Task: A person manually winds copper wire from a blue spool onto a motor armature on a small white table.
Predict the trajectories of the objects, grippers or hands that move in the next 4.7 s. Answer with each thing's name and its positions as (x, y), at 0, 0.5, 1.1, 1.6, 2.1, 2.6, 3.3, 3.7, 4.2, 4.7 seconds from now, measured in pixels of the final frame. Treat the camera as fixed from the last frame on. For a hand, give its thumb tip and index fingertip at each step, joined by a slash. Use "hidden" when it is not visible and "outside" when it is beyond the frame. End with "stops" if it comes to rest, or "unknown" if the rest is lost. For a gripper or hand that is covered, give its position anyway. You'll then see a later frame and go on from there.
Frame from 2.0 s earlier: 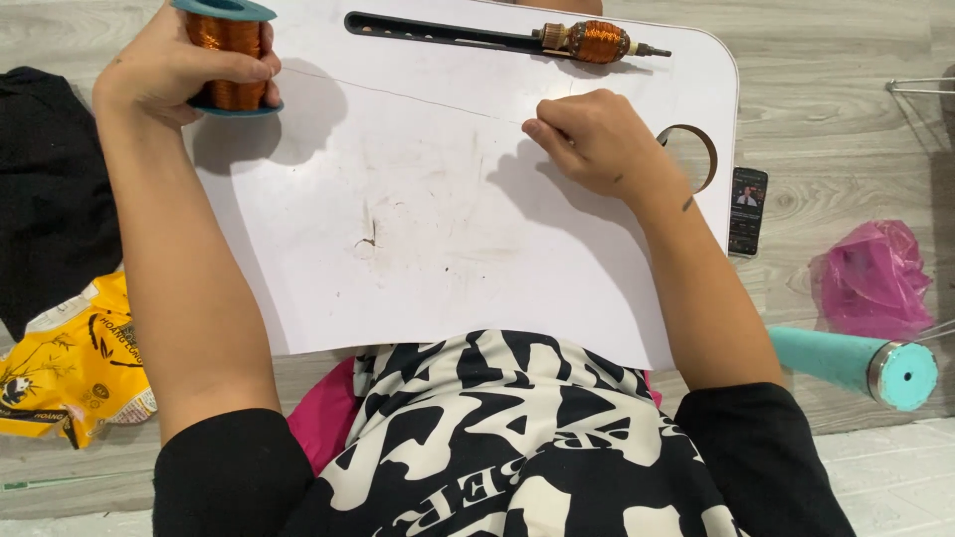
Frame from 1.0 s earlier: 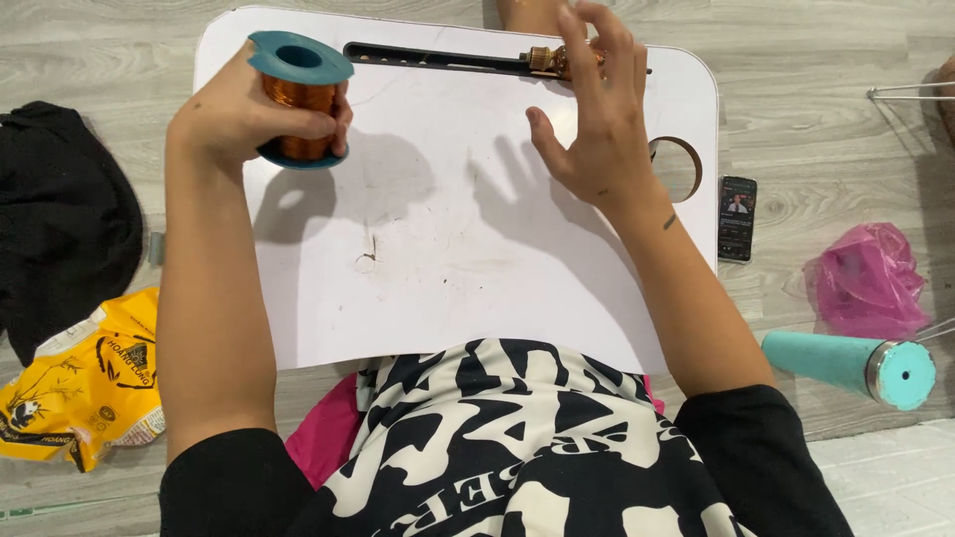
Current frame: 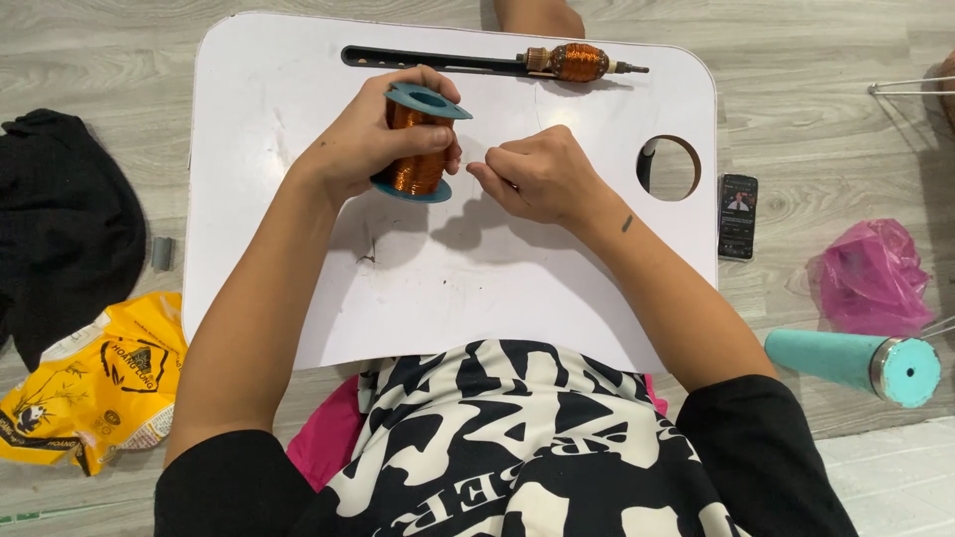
blue spool of copper wire: (419, 143) (437, 174) (459, 130) (445, 80) (451, 152) (434, 102) (435, 117) (447, 156) (441, 122) (447, 81)
copper-wound motor armature: (577, 63) (577, 63) (577, 63) (577, 63) (577, 63) (577, 63) (557, 61) (552, 61) (499, 88) (491, 95)
left hand: (448, 147)/(455, 103) (447, 190)/(468, 131) (427, 91)/(472, 56) (414, 67)/(399, 14) (457, 139)/(464, 106) (394, 72)/(417, 43) (460, 110)/(441, 62) (466, 144)/(468, 117) (396, 66)/(438, 62) (453, 106)/(398, 31)
right hand: (477, 159)/(513, 187) (490, 165)/(529, 192) (493, 137)/(492, 139) (473, 172)/(464, 170) (502, 137)/(496, 138) (480, 165)/(473, 157) (467, 157)/(467, 155) (489, 148)/(478, 146) (489, 163)/(476, 160) (469, 154)/(454, 141)

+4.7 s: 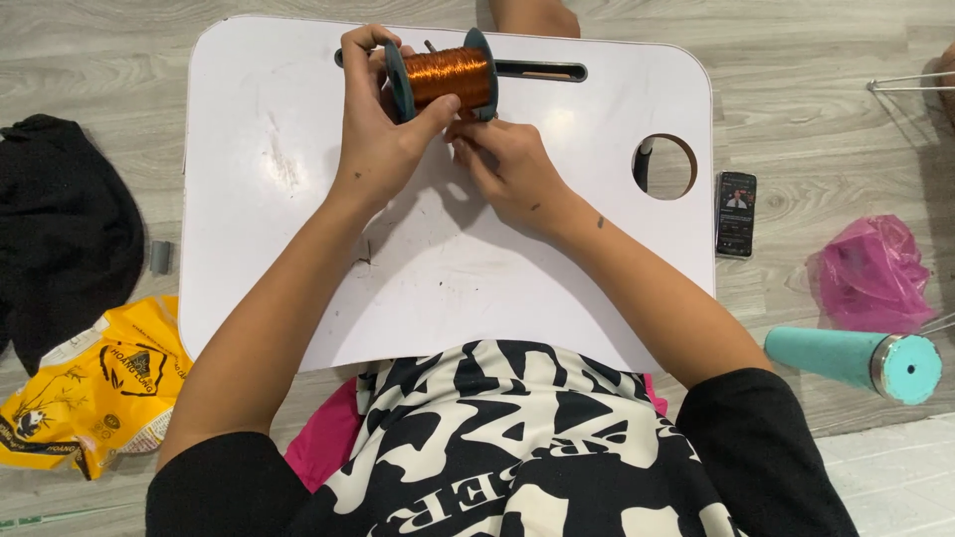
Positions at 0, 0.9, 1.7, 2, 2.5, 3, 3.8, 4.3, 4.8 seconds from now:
blue spool of copper wire: (442, 81) (417, 124) (414, 141) (412, 145) (410, 150) (370, 125) (279, 76) (234, 58) (235, 70)
copper-wound motor armature: (486, 94) (472, 106) (470, 105) (468, 104) (472, 116) (494, 104) (522, 79) (525, 76) (530, 65)
left hand: (448, 106)/(392, 30) (429, 141)/(415, 66) (428, 181)/(424, 149) (435, 182)/(419, 156) (429, 190)/(423, 156) (395, 155)/(383, 131) (324, 91)/(302, 75) (294, 68)/(250, 45) (289, 85)/(253, 58)
right hand: (465, 153)/(449, 141) (440, 175)/(431, 167) (445, 168)/(442, 164) (454, 158)/(451, 153) (505, 99)/(479, 80) (540, 104)/(537, 101) (565, 95)/(569, 96) (566, 84)/(573, 88) (565, 86)/(577, 84)

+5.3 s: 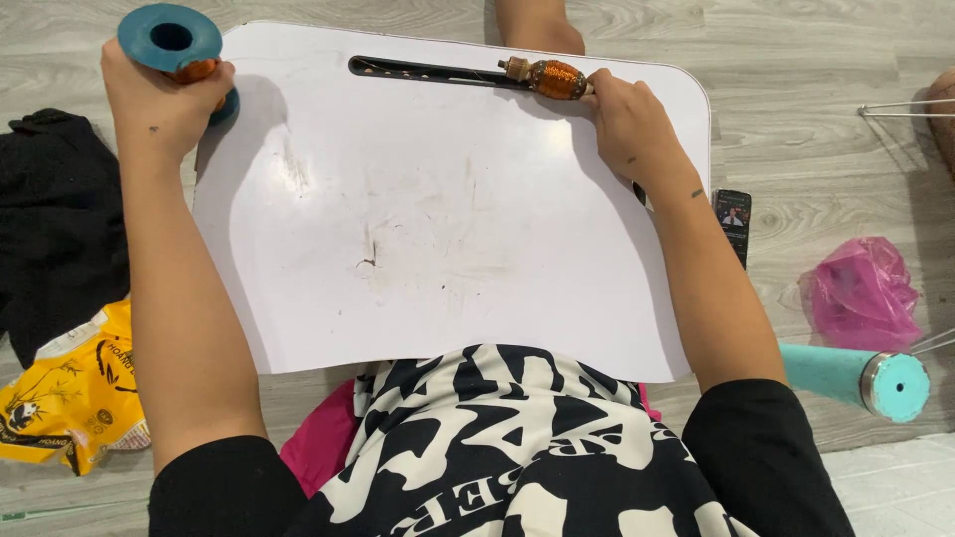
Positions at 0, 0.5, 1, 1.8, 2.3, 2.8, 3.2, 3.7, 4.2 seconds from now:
blue spool of copper wire: (181, 58) (74, 50) (30, 102) (53, 73) (63, 76) (394, 111) (437, 151) (451, 162) (478, 153)
left hand: (230, 61)/(194, 47) (106, 26)/(47, 29) outside/(3, 67) (113, 57)/(74, 36) (154, 76)/(91, 41) (432, 152)/(429, 116) (475, 193)/(470, 161) (474, 170)/(489, 106) (459, 118)/(485, 94)
right hand: (589, 96)/(596, 101) (598, 92)/(596, 85) (595, 89)/(610, 91) (605, 90)/(598, 73) (614, 104)/(602, 34) (462, 171)/(464, 129) (506, 154)/(503, 154) (520, 142)/(519, 146) (513, 146)/(490, 153)

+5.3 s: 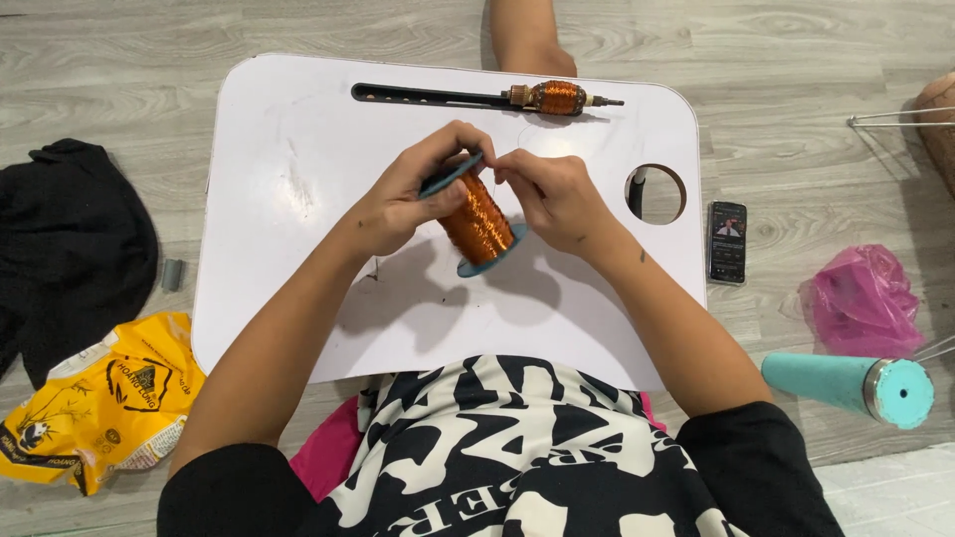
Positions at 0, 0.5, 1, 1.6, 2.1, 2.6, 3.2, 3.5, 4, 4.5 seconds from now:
blue spool of copper wire: (473, 215) (428, 130) (448, 201) (433, 134) (447, 147) (450, 163) (454, 170) stops
left hand: (470, 185)/(497, 164) (433, 105)/(409, 77) (470, 192)/(469, 163) (400, 93)/(413, 87) (472, 145)/(444, 95) (473, 178)/(468, 125) (466, 204)/(479, 138) (464, 207)/(482, 138) (461, 208)/(470, 121) (464, 210)/(465, 150)
right hand: (512, 162)/(490, 170) (471, 228)/(461, 226) (506, 178)/(498, 180) (491, 204)/(478, 192) (484, 199)/(472, 199) (493, 187)/(478, 185) (495, 192)/(491, 191) (493, 183)/(489, 183) (501, 179)/(488, 152) (483, 192)/(495, 161)

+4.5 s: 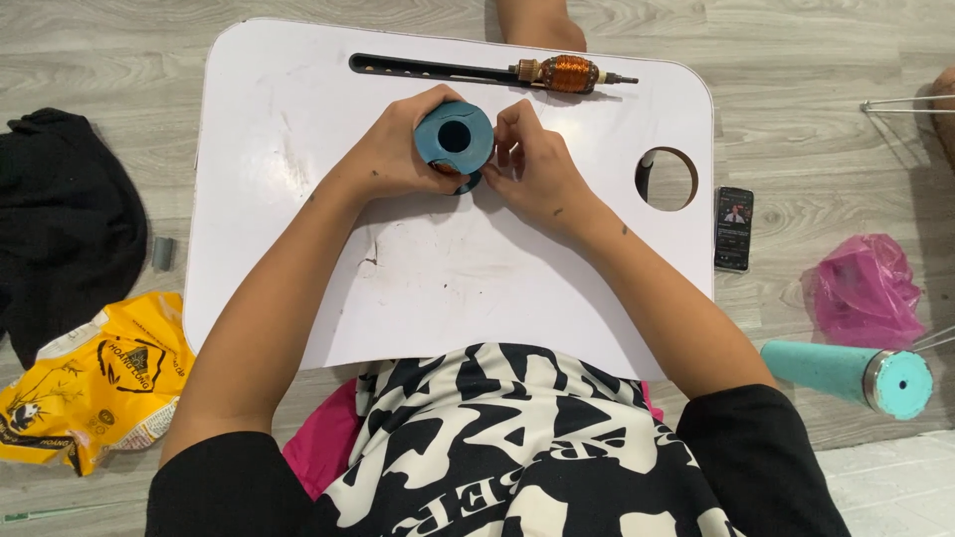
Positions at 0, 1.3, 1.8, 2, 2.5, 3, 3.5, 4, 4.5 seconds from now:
blue spool of copper wire: (455, 145) (451, 147) (452, 146) (454, 146) (463, 149) (468, 176) (447, 107) (461, 108) (447, 117)
copper-wound motor armature: (569, 73) (569, 73) (569, 73) (569, 73) (569, 73) (569, 73) (561, 73) (556, 71) (551, 100)
left hand: (464, 189)/(467, 124) (461, 193)/(465, 126) (461, 190)/(465, 126) (462, 190)/(469, 121) (474, 155)/(484, 107) (473, 167)/(480, 134) (422, 89)/(418, 64) (487, 115)/(451, 63) (479, 134)/(469, 77)
right hand: (485, 169)/(499, 135) (481, 176)/(491, 130) (486, 165)/(504, 126) (487, 167)/(501, 124) (488, 164)/(498, 133) (494, 156)/(484, 122) (481, 164)/(458, 156) (466, 167)/(456, 155) (468, 168)/(463, 163)

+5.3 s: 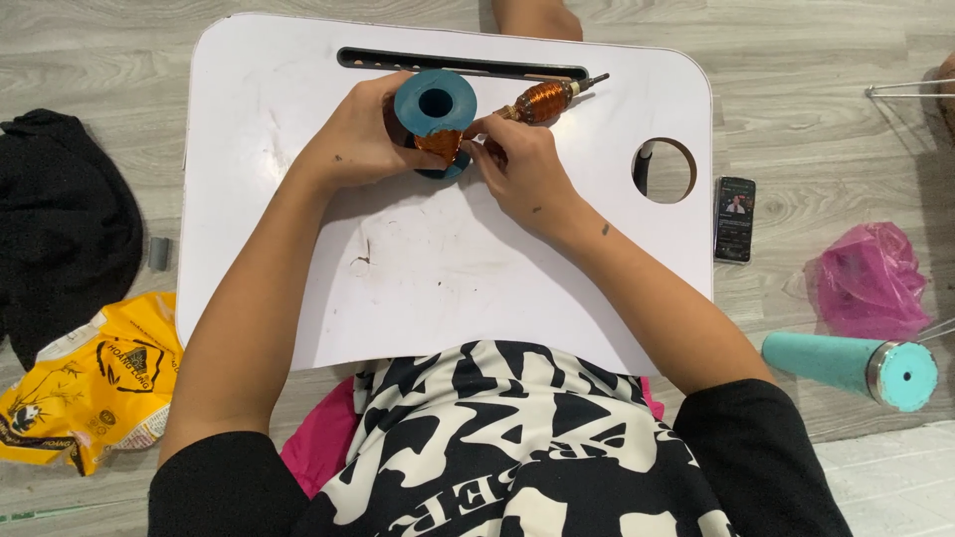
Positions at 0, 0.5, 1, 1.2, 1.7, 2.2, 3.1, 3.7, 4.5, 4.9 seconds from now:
blue spool of copper wire: (436, 122) (442, 130) (432, 128) (437, 131) (443, 136) (411, 107) (387, 87) (351, 62) (252, 25) (187, 14)
copper-wound motor armature: (543, 101) (538, 106) (525, 128) (527, 129) (526, 127) (521, 134) (538, 100) (547, 107) (553, 102) (560, 99)
left hand: (442, 174)/(443, 106) (445, 171)/(454, 118) (455, 158)/(445, 130) (458, 167)/(449, 140) (458, 174)/(451, 139) (427, 136)/(422, 99) (417, 106)/(397, 74) (381, 85)/(357, 57) (292, 38)/(259, 17) (237, 15)/(194, 2)
right hand: (471, 150)/(465, 136) (474, 152)/(472, 135) (511, 144)/(494, 137) (552, 140)/(532, 106) (525, 151)/(527, 113) (526, 161)/(518, 118) (536, 123)/(544, 80) (545, 138)/(540, 93) (551, 129)/(548, 81) (560, 124)/(558, 78)

